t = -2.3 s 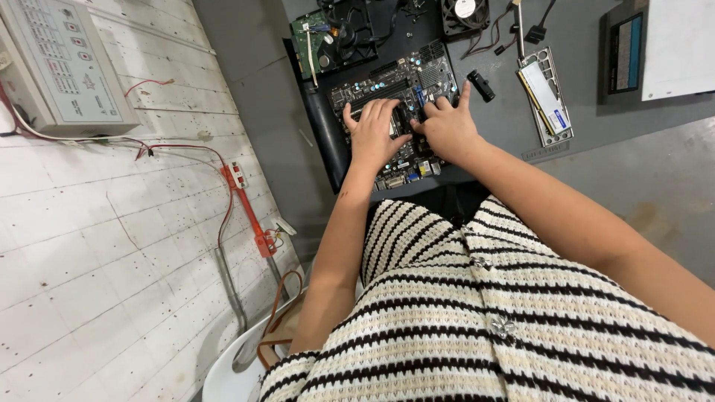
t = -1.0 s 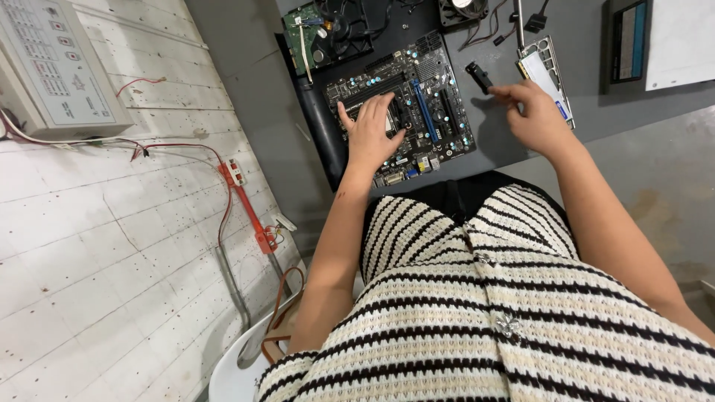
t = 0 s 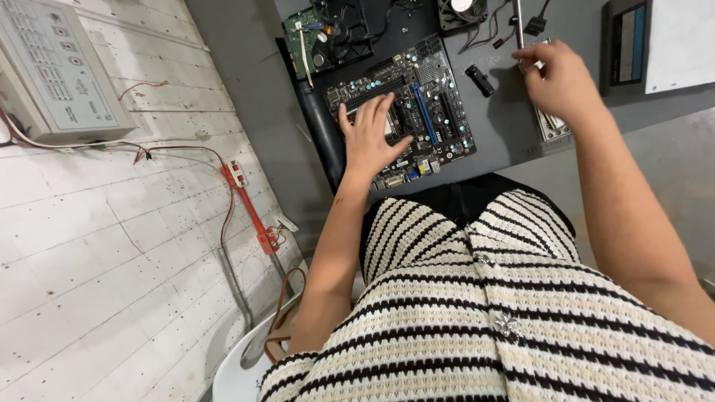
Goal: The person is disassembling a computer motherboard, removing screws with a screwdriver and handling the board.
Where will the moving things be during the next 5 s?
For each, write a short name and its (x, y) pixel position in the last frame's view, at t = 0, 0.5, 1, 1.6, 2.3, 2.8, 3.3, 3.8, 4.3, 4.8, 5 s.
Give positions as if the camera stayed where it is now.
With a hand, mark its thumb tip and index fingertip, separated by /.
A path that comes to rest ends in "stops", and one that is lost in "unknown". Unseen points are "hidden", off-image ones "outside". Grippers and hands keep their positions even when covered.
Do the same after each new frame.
black motherboard: (403, 112) (398, 115) (400, 118) (403, 105) (602, 81) (572, 152) (469, 192) (413, 174) (464, 188) (448, 184) (438, 185)
silver metal backplate: hidden hidden hidden hidden (394, 120) (419, 164) (391, 145) (393, 150) (394, 155) hidden hidden
black plastic cooler bracket: (401, 118) (401, 118) (401, 118) (407, 108) (627, 71) (581, 149) (473, 190) (421, 175) (470, 187) (448, 181) (440, 181)
left hand: (412, 135)/(389, 94) (354, 151)/(332, 134) (346, 135)/(338, 137) (325, 133)/(333, 128) (398, 144)/(386, 108) (406, 178)/(430, 146) (392, 157)/(396, 151) (376, 154)/(361, 140) (385, 160)/(404, 137) (434, 201)/(461, 165) (426, 195)/(457, 167)
right hand: (529, 72)/(513, 65) (466, 135)/(470, 121) (467, 136)/(474, 130) (490, 117)/(479, 118) (695, 139)/(669, 98) (624, 232)/(611, 218) (516, 252)/(512, 247) (451, 214)/(451, 217) (499, 231)/(496, 232) (479, 228)/(479, 228) (473, 227)/(473, 227)

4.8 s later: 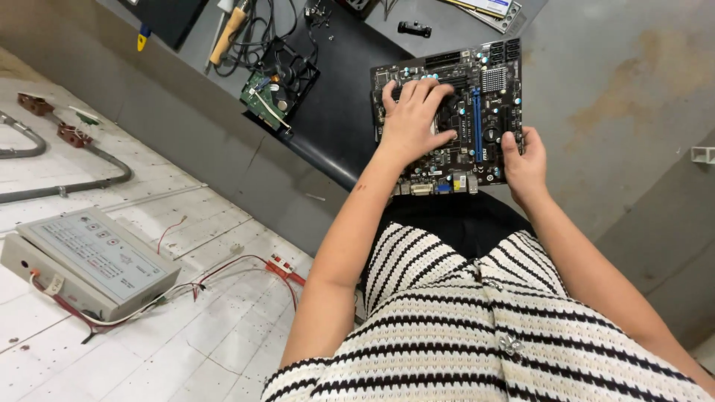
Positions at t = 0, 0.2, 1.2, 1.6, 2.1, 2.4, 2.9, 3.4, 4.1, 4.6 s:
black motherboard: (452, 117) (445, 125) (462, 153) (441, 152) (441, 148) (442, 147) (436, 149) (434, 146) (440, 144) (441, 150)
black plastic cooler bracket: (449, 112) (443, 118) (331, 98) stops
left hand: (451, 139)/(449, 87) (440, 141)/(448, 93) (394, 148)/(383, 114) (401, 171)/(389, 119) (363, 152)/(381, 134) (359, 152)/(379, 135) (332, 161)/(354, 148) (326, 165)/(349, 155) (322, 165)/(348, 158) (347, 146)/(381, 142)
right hand: (508, 132)/(508, 135) (502, 135)/(502, 138) (526, 164)/(517, 167) (499, 157)/(486, 169) (508, 160)/(501, 167) (510, 162)/(502, 166) (506, 165)/(501, 168) (501, 161)/(494, 165) (511, 166)/(511, 163) (517, 172)/(515, 169)

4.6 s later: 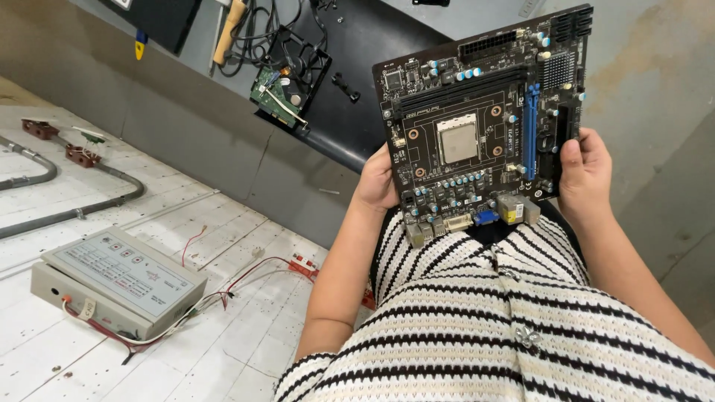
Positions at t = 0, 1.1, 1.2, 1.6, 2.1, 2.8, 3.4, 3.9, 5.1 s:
black motherboard: (478, 128) (471, 129) (469, 128) (458, 127) (440, 111) (454, 109) (449, 108) (449, 107) (440, 102)
black plastic cooler bracket: (345, 87) (345, 87) (345, 87) (345, 87) (345, 87) (345, 87) (345, 87) (345, 87) (379, 88)
left hand: (373, 137)/(411, 127) (378, 133)/(415, 127) (378, 129)/(412, 122) (371, 105)/(397, 111) (382, 76)/(386, 79) (429, 109)/(430, 69) (434, 118)/(435, 91) (428, 119)/(431, 91) (382, 100)/(365, 70)
right hand: (569, 144)/(562, 140) (557, 154)/(531, 128) (569, 151)/(524, 138) (525, 145)/(499, 124) (488, 138)/(474, 116) (488, 147)/(472, 133) (487, 129)/(492, 125) (481, 119)/(491, 113) outside

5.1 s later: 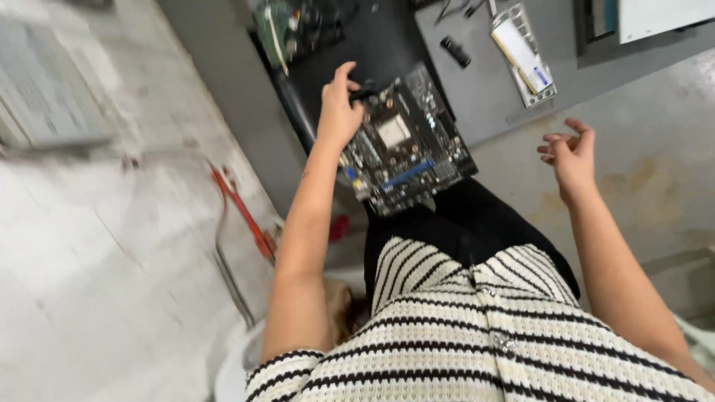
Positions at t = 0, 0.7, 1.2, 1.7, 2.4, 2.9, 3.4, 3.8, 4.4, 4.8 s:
black plastic cooler bracket: (362, 94) (409, 156) (410, 156) (403, 156) stops
left hand: (355, 107)/(357, 72) (402, 164)/(403, 156) (404, 164)/(404, 155) (394, 175)/(386, 161) (389, 162)/(387, 159) (366, 118)/(366, 111) (343, 2)/outside outside outside outside
right hand: (555, 142)/(566, 127) (542, 159)/(548, 142) (527, 169)/(528, 155) (493, 164)/(491, 151) (472, 167)/(470, 154) (504, 140)/(501, 130) (514, 51)/(509, 42) (483, 111)/(478, 98) (479, 75)/(478, 67) (479, 74)/(478, 64)

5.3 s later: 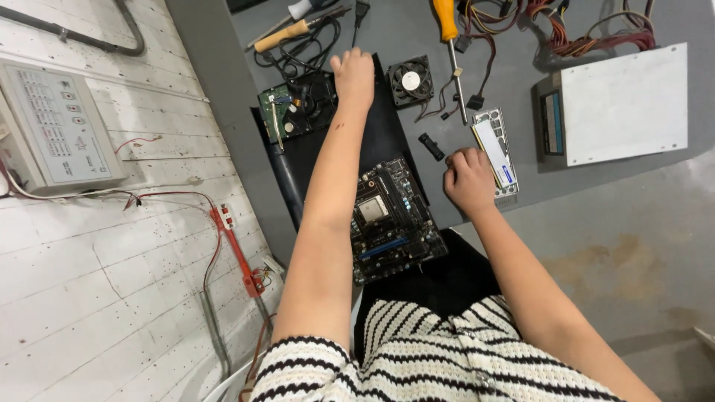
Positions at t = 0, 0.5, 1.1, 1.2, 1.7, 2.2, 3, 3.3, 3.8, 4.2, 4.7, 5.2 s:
yellow-handled screwdriver: (450, 41) (453, 50) (564, 98) (581, 198) (534, 387) outside (494, 346) (501, 318) (473, 316) (465, 312) (451, 314) (449, 310)
black plastic cooler bracket: (378, 229) (378, 229) hidden hidden hidden hidden (382, 243) (391, 232) (391, 230) (391, 228) (391, 226) hidden
small screw: hidden hidden hidden hidden (391, 256) (383, 278) hidden hidden hidden hidden hidden hidden
left hand: (362, 78)/(371, 75) (366, 162)/(366, 164) (352, 213)/(354, 207) (365, 215)/(370, 210) (385, 253)/(389, 250) (377, 276)/(384, 276) (377, 259)/(376, 258) (386, 246)/(388, 243) (391, 239)/(392, 242) (389, 241)/(390, 236) (391, 241)/(392, 232) (393, 246)/(402, 241)
right hand: (455, 169)/(454, 165) (447, 63)/(471, 45) (525, 105)/(539, 102) (524, 175)/(544, 177) (482, 337)/(505, 332) (465, 385)/(481, 385) (484, 324)/(505, 307) (494, 311)/(522, 304) (473, 315)/(496, 301) (464, 312)/(486, 296) (450, 313)/(468, 301) (449, 308)/(466, 297)

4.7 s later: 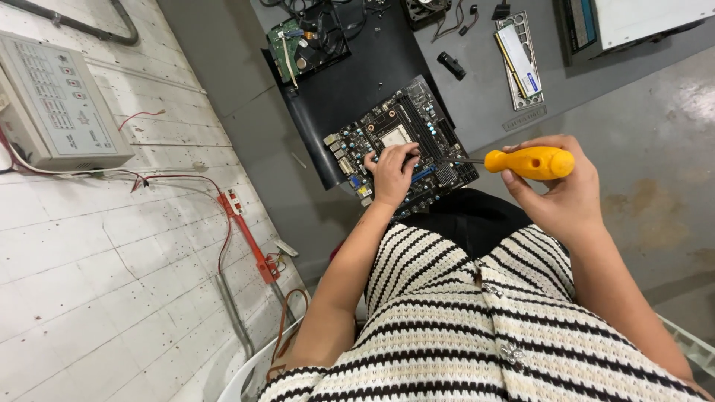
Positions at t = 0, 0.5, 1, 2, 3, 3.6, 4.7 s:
yellow-handled screwdriver: (509, 161) (508, 157) (512, 155) (495, 162) (493, 162) (495, 166) (528, 159)
left hand: (417, 156)/(417, 147) (418, 165)/(427, 159) (414, 155)/(413, 150) (415, 157)/(411, 158) (412, 160)/(416, 161) (414, 157)/(417, 162) (403, 144)/(405, 139)
right hand: (505, 172)/(525, 150) (503, 167)/(522, 145) (508, 165)/(529, 144) (489, 172)/(510, 151) (488, 177)/(511, 145) (493, 180)/(515, 146) (556, 164)/(591, 147)

